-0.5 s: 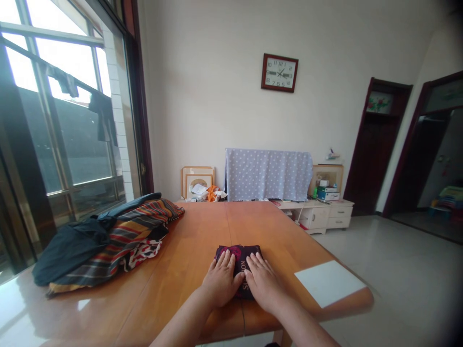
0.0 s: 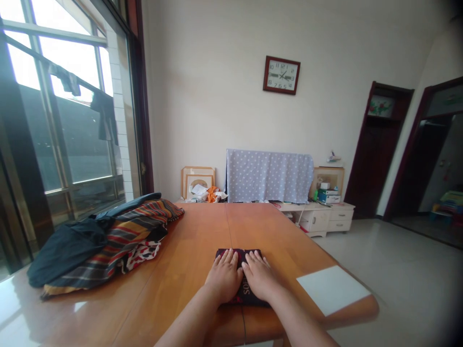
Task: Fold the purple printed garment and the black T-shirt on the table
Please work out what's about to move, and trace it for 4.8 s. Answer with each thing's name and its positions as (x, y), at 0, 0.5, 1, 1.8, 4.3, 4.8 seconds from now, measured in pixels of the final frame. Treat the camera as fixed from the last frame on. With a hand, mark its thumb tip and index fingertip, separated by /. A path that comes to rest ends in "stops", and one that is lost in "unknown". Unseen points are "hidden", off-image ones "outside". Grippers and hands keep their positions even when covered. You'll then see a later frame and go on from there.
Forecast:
purple printed garment: (242, 275) (238, 275) (244, 262) (265, 218) (264, 209) (264, 209)
left hand: (243, 268)/(239, 253) (236, 259)/(232, 248) (222, 241)/(222, 240) (239, 242)/(238, 241) (241, 246)/(240, 244) (238, 242)/(238, 243)
right hand: (244, 263)/(246, 253) (244, 277)/(240, 262) (246, 284)/(240, 270) (270, 224)/(267, 225) (249, 227)/(248, 223) (241, 236)/(239, 239)

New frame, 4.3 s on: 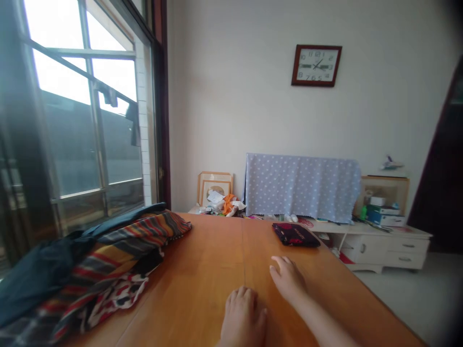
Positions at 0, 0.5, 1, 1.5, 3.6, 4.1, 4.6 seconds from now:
left hand: (260, 313)/(259, 305) (255, 306)/(256, 302) (256, 306)/(249, 290) (240, 289)/(235, 280) (224, 283)/(219, 286) (143, 277)/(145, 268) (69, 306)/(55, 293)
right hand: (274, 268)/(271, 259) (261, 293)/(258, 291) unknown

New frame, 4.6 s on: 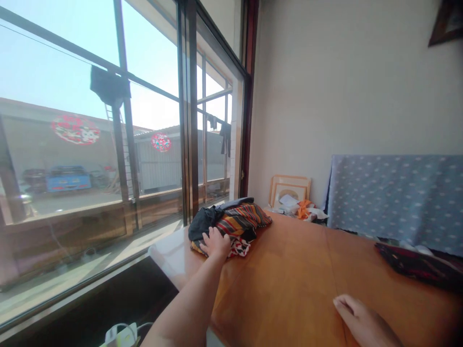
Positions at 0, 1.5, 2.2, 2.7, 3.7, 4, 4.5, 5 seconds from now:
black T-shirt: (203, 223) (271, 291) (283, 300) (313, 320) (333, 342) (333, 334) (315, 311) (313, 311)
left hand: (226, 236)/(218, 229) (385, 344)/(387, 329) (276, 281)/(270, 268) unknown

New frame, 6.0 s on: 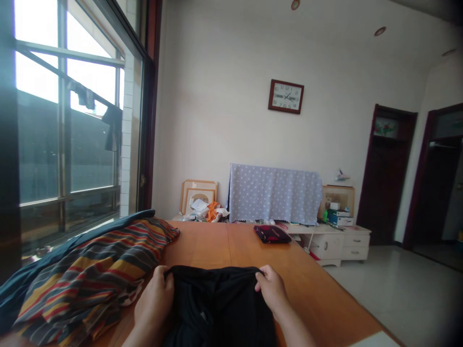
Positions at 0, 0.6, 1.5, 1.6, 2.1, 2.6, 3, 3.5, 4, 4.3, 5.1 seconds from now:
black T-shirt: (217, 307) (212, 293) (223, 290) (216, 282) (218, 285) (222, 290) (225, 294) (223, 296) (224, 307) (223, 310) (221, 318)
left hand: (172, 272)/(170, 271) (165, 275)/(162, 258) (175, 264)/(184, 259) (175, 260)/(172, 251) (199, 285)/(201, 276) (185, 273)/(176, 298) (185, 276)/(176, 291) (195, 305)/(195, 301) (183, 275)/(180, 295) (173, 289)/(166, 286) (199, 278)/(197, 285)
right hand: (258, 272)/(258, 275) (269, 262)/(272, 260) (283, 253)/(276, 245) (273, 255)/(274, 243) (238, 312)/(235, 298) unknown

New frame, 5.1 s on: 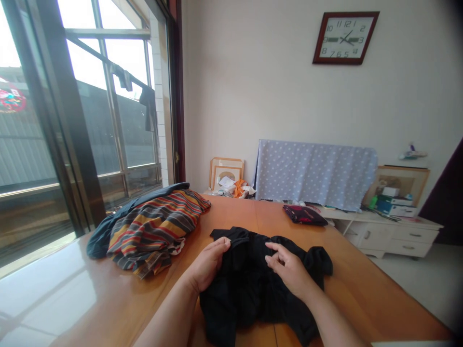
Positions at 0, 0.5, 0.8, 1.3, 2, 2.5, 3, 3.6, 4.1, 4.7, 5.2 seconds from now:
black T-shirt: (253, 281) (259, 285) (261, 277) (263, 275) (262, 275) (263, 278) (260, 278) (271, 269) (292, 271) outside (255, 246)
left hand: (231, 244)/(230, 249) (242, 271)/(241, 264) (228, 256)/(227, 252) (226, 242)/(229, 245) (224, 241)/(229, 247) (234, 251)/(231, 251) (220, 264)/(221, 260) unknown
right hand: (268, 259)/(266, 247) (275, 252)/(270, 248) (296, 241)/(295, 245) (310, 239)/(312, 247) (307, 239)/(310, 248) (301, 243)/(300, 241) (285, 268)/(280, 248) (307, 219)/(303, 216) (436, 203)/(420, 173) (374, 226)/(350, 227) (287, 231)/(301, 208)

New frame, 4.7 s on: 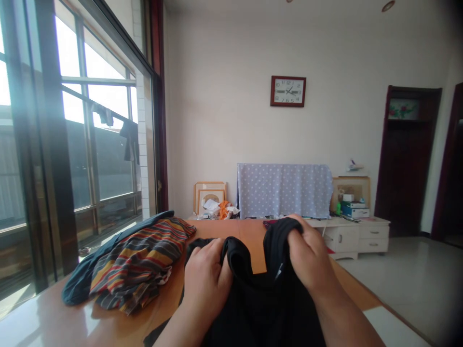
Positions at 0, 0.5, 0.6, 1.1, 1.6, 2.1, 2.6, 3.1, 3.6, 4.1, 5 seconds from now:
black T-shirt: (257, 304) (236, 259) (235, 257) (230, 261) (228, 261) (230, 261) (236, 273) (246, 286) (247, 311) (248, 325) (230, 297)
left hand: (230, 255)/(230, 256) (219, 247)/(208, 230) (221, 258)/(214, 246) (214, 289)/(211, 282) (190, 305)/(191, 290) (188, 299)/(190, 299) (181, 308)/(186, 305) (181, 317)/(184, 318) (186, 313)/(177, 335) (184, 319)/(171, 338) (180, 269)/(184, 264)
right hand: (285, 225)/(277, 228) (260, 241)/(269, 221) (261, 252)/(268, 234) (274, 284)/(272, 273) (283, 285)/(283, 271) (286, 285)/(281, 282) (312, 292)/(309, 286) (338, 312)/(334, 307) (345, 320)/(335, 313) (366, 324)/(356, 328) (248, 266)/(250, 273)

